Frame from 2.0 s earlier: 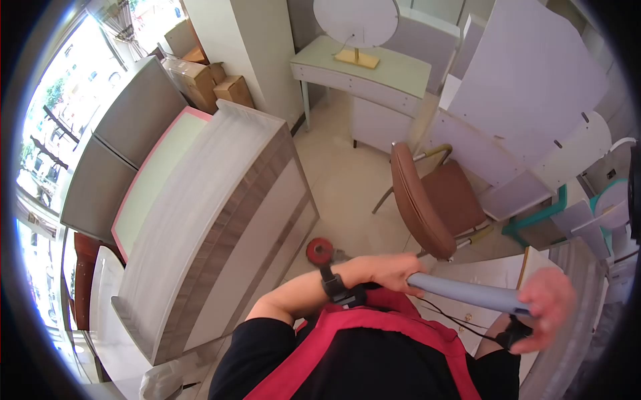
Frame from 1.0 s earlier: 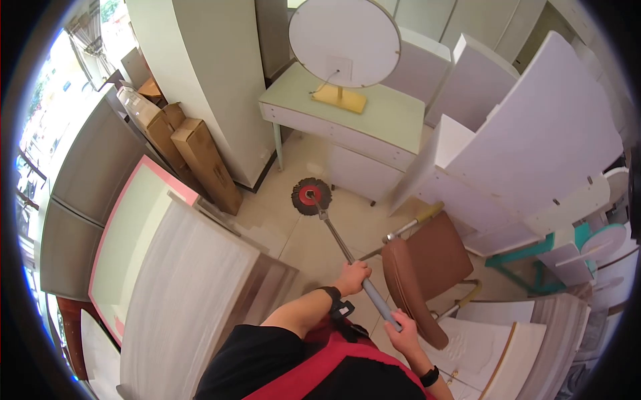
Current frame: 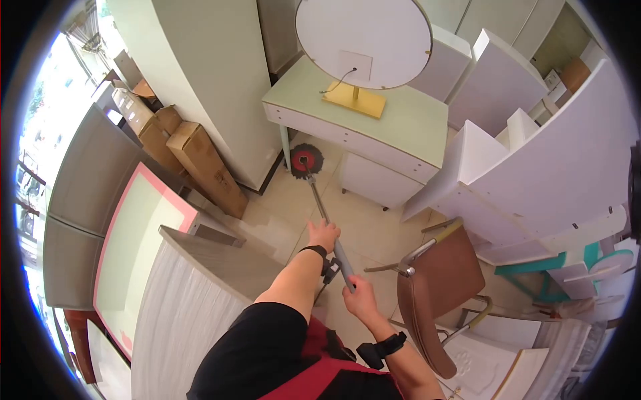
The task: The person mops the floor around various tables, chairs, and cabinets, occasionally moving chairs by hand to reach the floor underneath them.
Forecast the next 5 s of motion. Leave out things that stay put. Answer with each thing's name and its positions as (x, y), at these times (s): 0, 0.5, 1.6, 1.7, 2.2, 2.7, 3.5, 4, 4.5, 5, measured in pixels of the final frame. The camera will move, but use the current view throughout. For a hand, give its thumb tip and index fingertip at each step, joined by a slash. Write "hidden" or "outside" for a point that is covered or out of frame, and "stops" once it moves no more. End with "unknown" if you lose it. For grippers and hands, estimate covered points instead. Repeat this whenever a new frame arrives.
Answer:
spin mop with grey handle and red head: (324, 216) (360, 336) (378, 319) (369, 300) (383, 339) (409, 358) outside outside outside outside
left hand: (327, 244)/(336, 234) (369, 361)/(376, 349) (380, 326)/(382, 323) (370, 304)/(372, 302) (369, 324)/(368, 324) (407, 333)/(404, 333) outside/(403, 397) outside (445, 348)/(432, 339) (421, 323)/(395, 306)
right hand: (346, 286)/(349, 279) outside outside (427, 386)/(429, 385) (461, 377)/(463, 378) outside unknown

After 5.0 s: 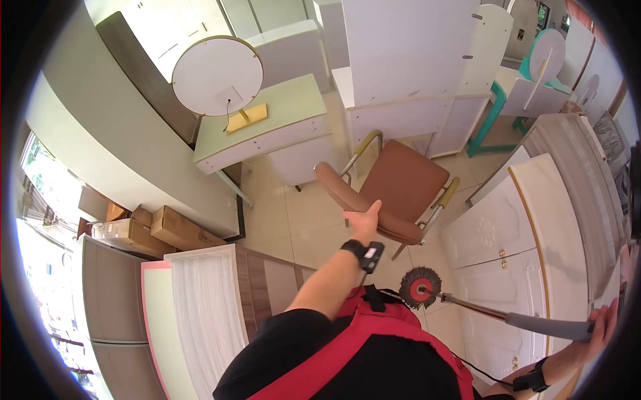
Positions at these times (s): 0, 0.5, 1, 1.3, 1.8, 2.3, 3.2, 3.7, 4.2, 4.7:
spin mop with grey handle and red head: (498, 315) (502, 317) (488, 311) (487, 304) (505, 285) (530, 253) (482, 127) (485, 115) (513, 102) (528, 100)
brown padded armchair: (391, 190) (351, 196) (327, 207) (325, 206) (299, 199) stops
left hand: (373, 206)/(347, 211) (293, 186)/(286, 188) (284, 193)/(281, 180) (284, 230)/(277, 222) (329, 211)/(321, 211) (492, 269)/(503, 266) (473, 153)/(476, 151) (484, 142)/(483, 136) (510, 125)/(508, 122) (526, 119)/(526, 115)

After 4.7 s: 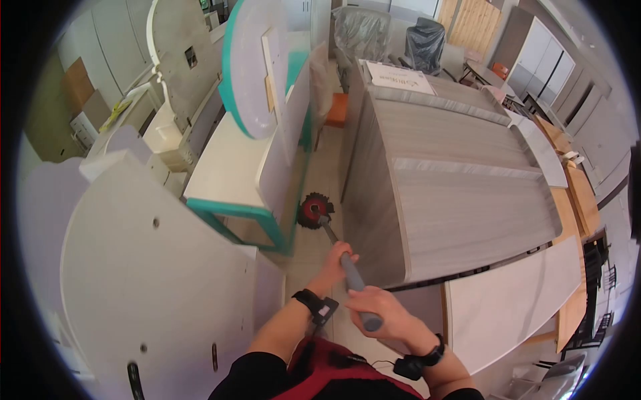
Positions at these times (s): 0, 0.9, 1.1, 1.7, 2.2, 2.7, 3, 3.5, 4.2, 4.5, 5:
spin mop with grey handle and red head: (346, 260) (349, 285) (376, 354) (391, 397) (360, 316) (374, 359) outside outside outside (482, 397) (496, 385)
left hand: (357, 258)/(350, 253) (340, 295)/(351, 276) (366, 347)/(374, 340) outside (354, 313)/(360, 306) (364, 352)/(369, 347) outside outside (429, 394)/(425, 391) (445, 391)/(443, 387) (463, 384)/(462, 381)
right hand: (359, 318)/(348, 304) (352, 355)/(355, 344) outside outside (384, 375)/(392, 365) outside unknown

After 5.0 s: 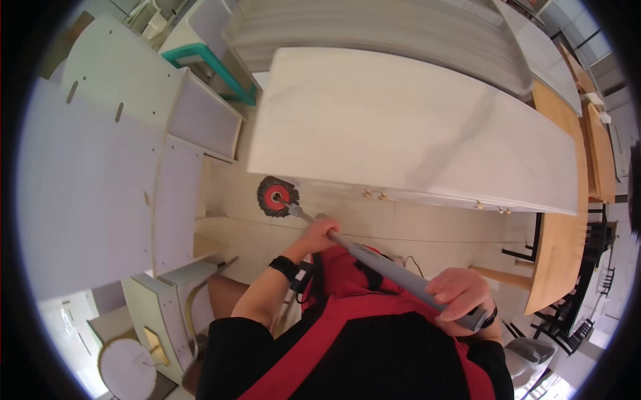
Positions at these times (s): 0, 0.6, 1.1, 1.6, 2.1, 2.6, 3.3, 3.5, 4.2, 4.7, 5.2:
spin mop with grey handle and red head: (346, 243) (518, 309) (509, 316) (345, 300) (389, 324) (532, 307) (499, 340) (478, 327) (437, 354) (455, 348) (511, 330)
left hand: (337, 241)/(333, 232) (492, 303)/(498, 294) (490, 309)/(491, 300) (342, 276)/(330, 270) (381, 303)/(367, 298) (518, 293)/(515, 286) (471, 315)/(464, 314) (481, 331)/(475, 332) (453, 335)/(449, 340) (467, 333)/(464, 336) (487, 318)/(487, 309)
right hand: (437, 316)/(445, 316) (554, 375)/(561, 370) (550, 377)/(560, 368) (435, 341)/(428, 340) (476, 340)/(472, 341) (591, 324)/(596, 311) (542, 363)/(544, 370) (536, 380)/(536, 378) (554, 371)/(551, 375) (551, 339)/(550, 341) (535, 358)/(539, 340)

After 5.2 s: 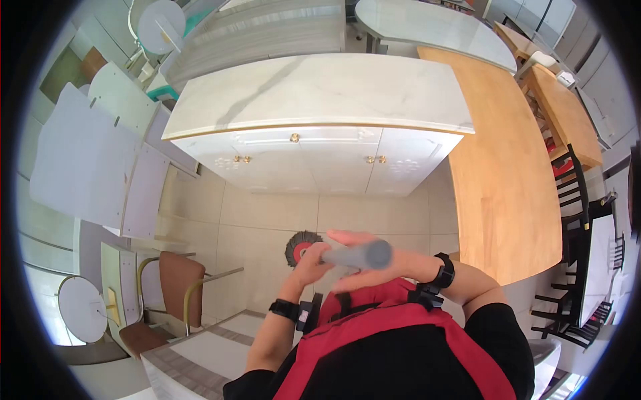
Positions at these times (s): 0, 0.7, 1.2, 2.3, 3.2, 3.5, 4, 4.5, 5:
spin mop with grey handle and red head: (333, 256) (357, 255) (418, 274) (359, 239) (451, 279) (495, 295) (386, 324) (410, 343) (520, 327)
left hand: (332, 259)/(327, 246) (328, 325)/(324, 329) (402, 277)/(402, 260) (355, 236)/(352, 233) (438, 271)/(433, 264) (487, 285)/(479, 281) (379, 309)/(376, 308) (396, 325)/(394, 325) (504, 310)/(501, 312)
right hand: (343, 287)/(326, 242) (405, 264)/(399, 244) (489, 290)/(494, 286) (417, 266)/(415, 254) (520, 298)/(521, 286) (565, 304)/(572, 285) (460, 317)/(455, 314) (482, 340)/(475, 341) (576, 308)/(577, 301)

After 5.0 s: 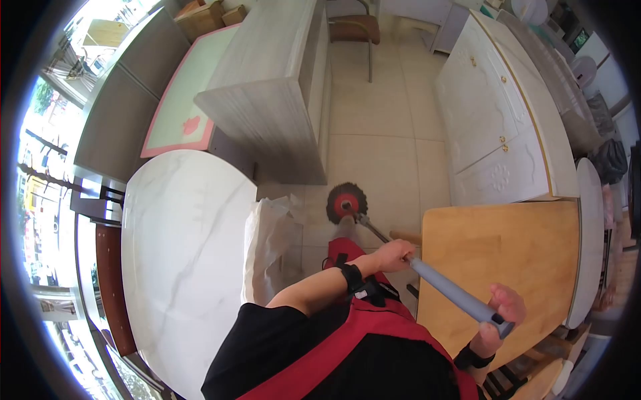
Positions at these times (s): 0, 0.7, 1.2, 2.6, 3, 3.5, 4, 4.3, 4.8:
spin mop with grey handle and red head: (413, 262) (423, 316) (413, 367) hidden outside outside outside outside outside
left hand: (407, 265)/(408, 257) (413, 316)/(415, 310) (406, 350)/(410, 347) unknown
right hand: (479, 329)/(502, 310) (458, 398)/(478, 389) outside unknown

